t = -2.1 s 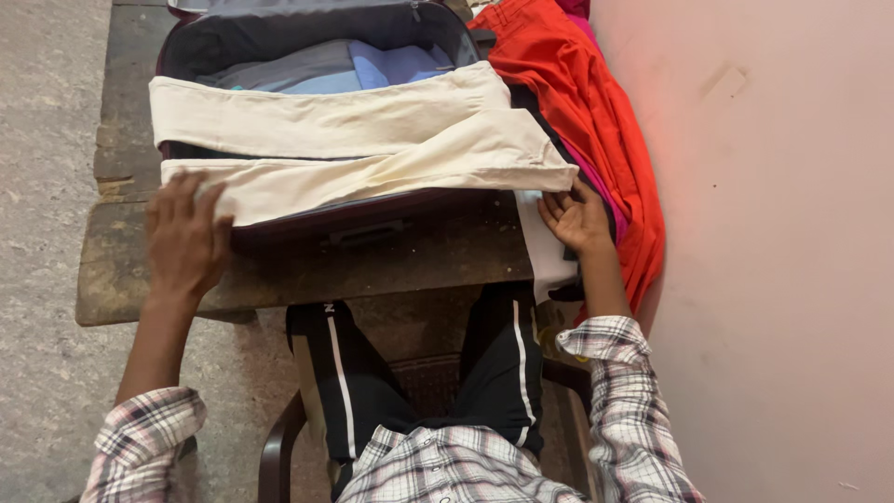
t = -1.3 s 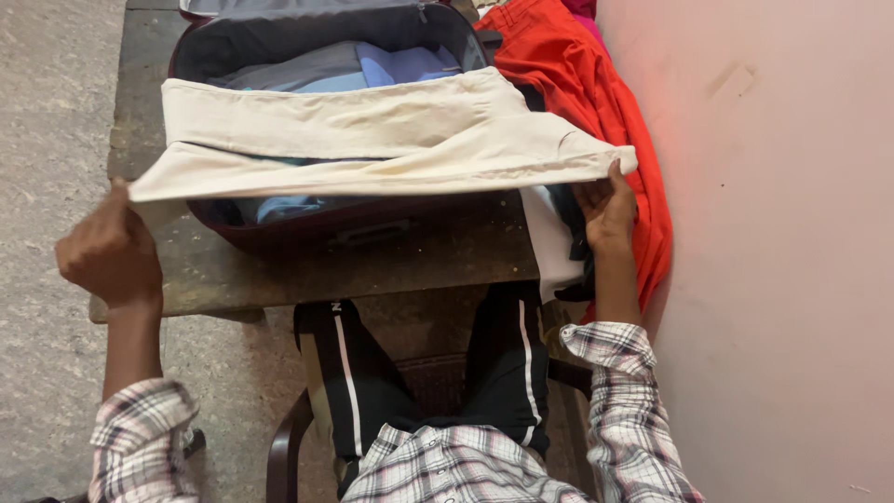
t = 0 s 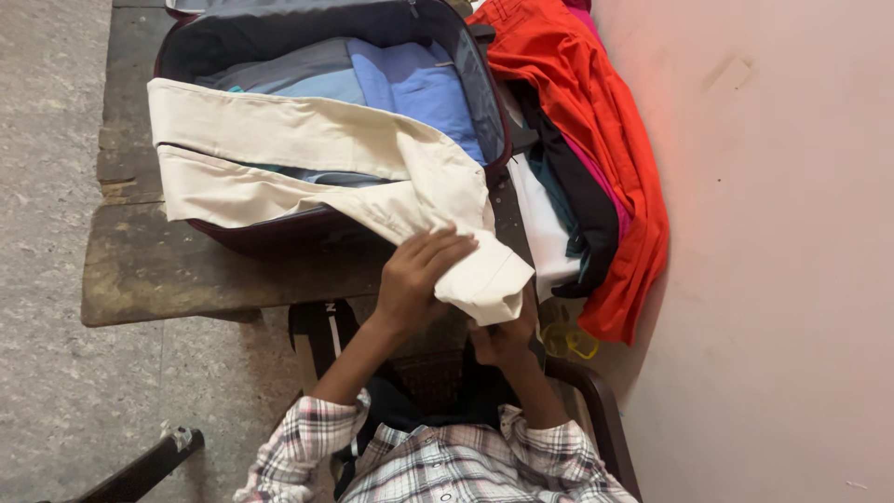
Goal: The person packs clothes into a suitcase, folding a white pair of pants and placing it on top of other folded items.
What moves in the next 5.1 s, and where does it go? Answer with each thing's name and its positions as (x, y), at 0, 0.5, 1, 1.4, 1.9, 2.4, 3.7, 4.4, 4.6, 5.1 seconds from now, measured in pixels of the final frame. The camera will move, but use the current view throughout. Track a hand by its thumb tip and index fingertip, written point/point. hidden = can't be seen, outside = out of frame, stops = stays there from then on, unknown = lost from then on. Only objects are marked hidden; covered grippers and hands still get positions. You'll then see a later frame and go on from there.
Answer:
white pants: (398, 170) (365, 241) (447, 305) (520, 364) (390, 186) (390, 113) (390, 132) (388, 141) stops
left hand: (469, 284)/(471, 243) (471, 338)/(494, 312) (452, 324)/(478, 309) (435, 357)/(446, 328) (247, 97)/(228, 113) (273, 92)/(234, 70) (342, 281)/(332, 280) (355, 298)/(348, 281) (352, 299)/(350, 285) (344, 294)/(342, 274)
right hand: (468, 317)/(482, 281) (481, 296)/(513, 259) (547, 336)/(556, 309) (598, 330)/(593, 303) (545, 83)/(539, 87) (399, 77)/(407, 36) (461, 301)/(493, 278) (378, 302)/(377, 292) (369, 292)/(371, 283) (380, 297)/(377, 294)

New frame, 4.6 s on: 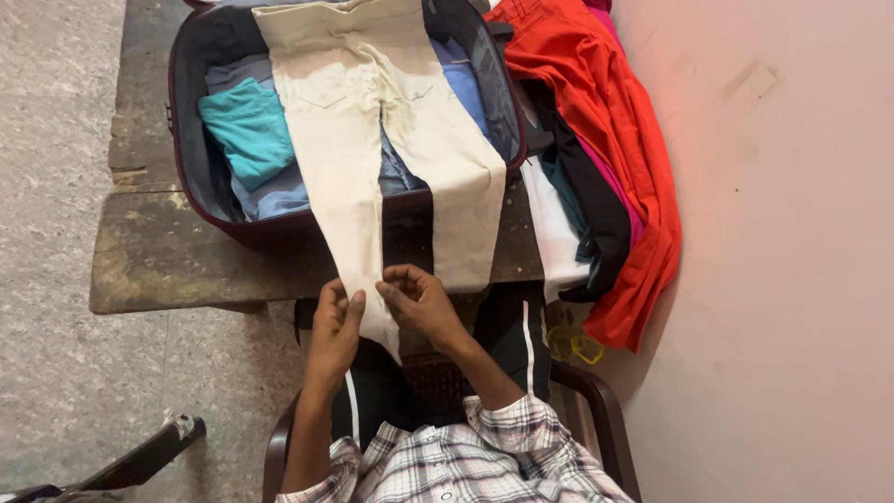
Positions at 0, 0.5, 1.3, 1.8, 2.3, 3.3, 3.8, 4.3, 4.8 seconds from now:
white pants: (401, 137) (402, 136) (400, 143) (400, 141) (399, 143) (404, 143) (404, 141) (402, 142) (389, 200)
left hand: (361, 293)/(359, 280) (354, 288)/(352, 268) (324, 318)/(287, 288) (356, 399)/(335, 358) (362, 372)/(326, 335) (450, 383)/(442, 363) (440, 371)/(419, 336) (340, 253)/(276, 238) (373, 329)/(369, 304)
right hand: (378, 287)/(380, 278) (389, 292)/(386, 290) (372, 335)/(366, 316) (380, 394)/(382, 377) (462, 307)/(484, 295) (471, 360)/(474, 322) (460, 344)/(469, 316) (481, 221)/(506, 201) (458, 300)/(457, 303)

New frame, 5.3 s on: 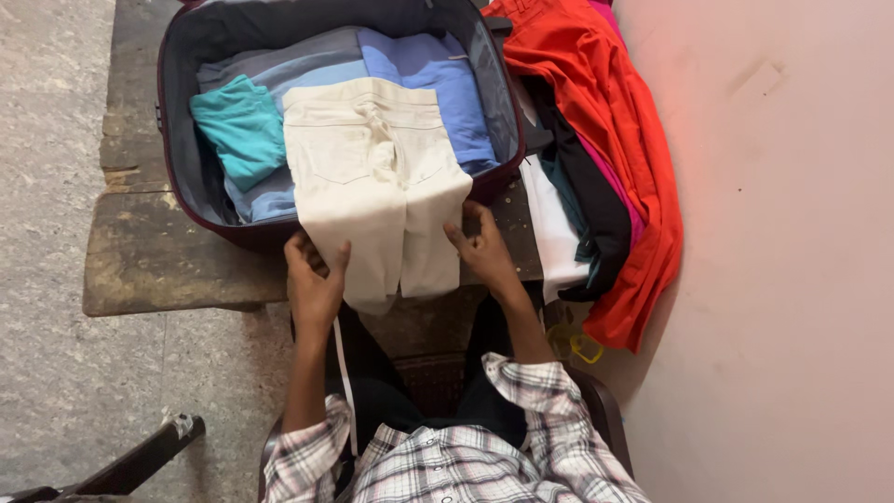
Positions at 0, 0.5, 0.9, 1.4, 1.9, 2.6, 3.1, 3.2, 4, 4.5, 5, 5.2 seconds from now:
white pants: (380, 203) (390, 250) (390, 238) (380, 162) (388, 88) (397, 110) (393, 124) (393, 126) (401, 129) stops
left hand: (347, 245)/(314, 235) (368, 330)/(346, 296) (342, 231)/(315, 226) (235, 72)/(241, 64) (266, 54)/(204, 7) (339, 251)/(247, 233) (334, 315)/(324, 315) (330, 327)/(324, 327) (448, 360)/(433, 344) (433, 332)/(429, 317) (428, 329)/(426, 323) (423, 322)/(422, 319)
right hand: (446, 228)/(463, 207) (457, 313)/(454, 298) (454, 201)/(453, 200) (502, 61)/(499, 62) (392, 64)/(400, 12) (449, 240)/(492, 208) (448, 279)/(460, 272) (448, 302)/(458, 298) (447, 357)/(447, 314) (448, 337)/(446, 306) (448, 327)/(451, 301) (444, 328)/(460, 282)

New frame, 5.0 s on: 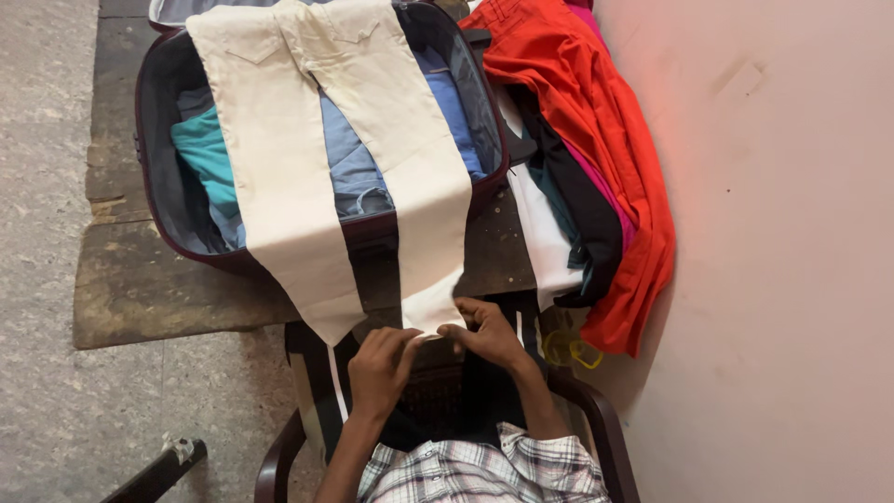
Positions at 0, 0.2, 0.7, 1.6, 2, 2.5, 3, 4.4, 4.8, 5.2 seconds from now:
white pants: (386, 140) (386, 139) (384, 139) (384, 138) (381, 140) (375, 140) (367, 144) (368, 243) (379, 246) (392, 260)
left hand: (418, 339)/(415, 333) (412, 332)/(412, 329) (419, 339)/(419, 323) (410, 356)/(406, 343) (415, 372)/(413, 355) (328, 312)/(267, 304) (379, 371)/(362, 390) (371, 364)/(353, 339) (350, 315)/(326, 298) (371, 363)/(356, 333)
right hand: (440, 336)/(442, 309) (435, 337)/(450, 290) (438, 324)/(440, 317) (445, 347)/(441, 336) (457, 349)/(456, 337) (466, 312)/(475, 293) (433, 285)/(442, 269) (439, 335)/(433, 308) (423, 319)/(419, 285) (431, 277)/(428, 260)

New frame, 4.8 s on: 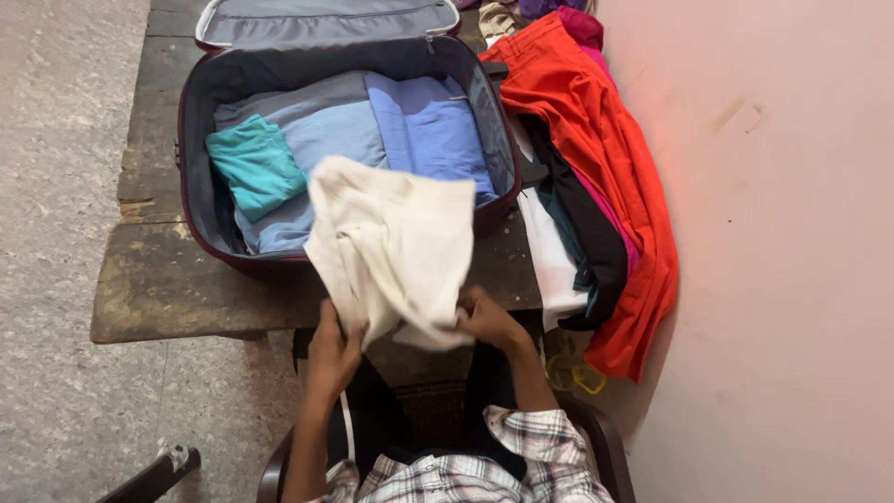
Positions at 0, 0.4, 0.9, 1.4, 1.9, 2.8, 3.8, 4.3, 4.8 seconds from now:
white pants: (394, 251) (406, 266) (386, 298) (455, 394) (440, 326) (370, 130) (364, 129) (364, 133) (360, 143)
left hand: (363, 316)/(341, 298) (380, 364)/(367, 334) (424, 345)/(412, 311) (435, 396)/(442, 388) (333, 327)/(317, 311) (282, 79)/(232, 30) (361, 200)/(315, 202) (231, 237)/(227, 234) (274, 274)/(219, 275)
right hand: (434, 323)/(430, 292) (444, 283)/(440, 268) (409, 385)/(402, 368) (487, 360)/(428, 330) (536, 323)/(542, 319) (390, 102)/(395, 47) (418, 268)/(454, 233) (455, 273)/(446, 272) (455, 302)/(450, 294)

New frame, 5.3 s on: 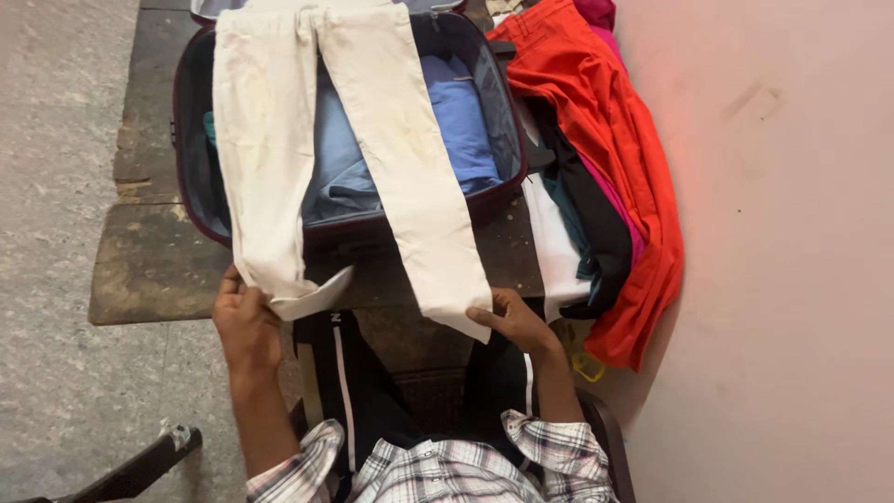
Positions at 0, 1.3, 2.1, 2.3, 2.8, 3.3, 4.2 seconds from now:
left hand: (262, 284)/(251, 259) (329, 282)/(317, 276) (299, 262)/(265, 244) (282, 194)/(259, 182) (261, 152)/(234, 140) (266, 164)/(237, 147) (261, 162)/(252, 160)
right hand: (469, 313)/(464, 308) (451, 239)/(459, 230) (459, 229)/(473, 224) (461, 163)/(473, 166) (445, 128)/(461, 145) (432, 140)/(456, 160) (435, 144)/(451, 151)

